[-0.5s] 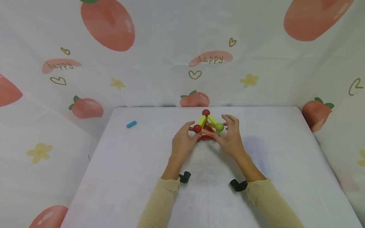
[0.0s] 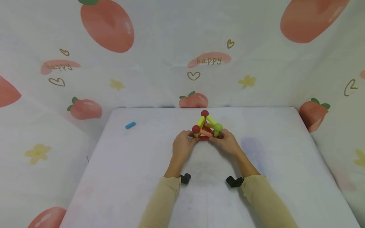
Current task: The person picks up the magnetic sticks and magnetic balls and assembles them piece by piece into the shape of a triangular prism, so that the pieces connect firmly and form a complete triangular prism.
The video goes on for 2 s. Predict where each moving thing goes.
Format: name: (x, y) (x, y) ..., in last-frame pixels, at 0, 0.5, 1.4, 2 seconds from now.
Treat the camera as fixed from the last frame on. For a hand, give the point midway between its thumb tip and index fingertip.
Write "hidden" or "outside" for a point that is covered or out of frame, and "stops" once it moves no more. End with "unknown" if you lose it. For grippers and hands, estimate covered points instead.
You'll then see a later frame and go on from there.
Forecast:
blue magnetic stick: (131, 125) (131, 125) (133, 125) (187, 119)
left hand: (195, 138) (148, 120) (130, 125) (182, 120)

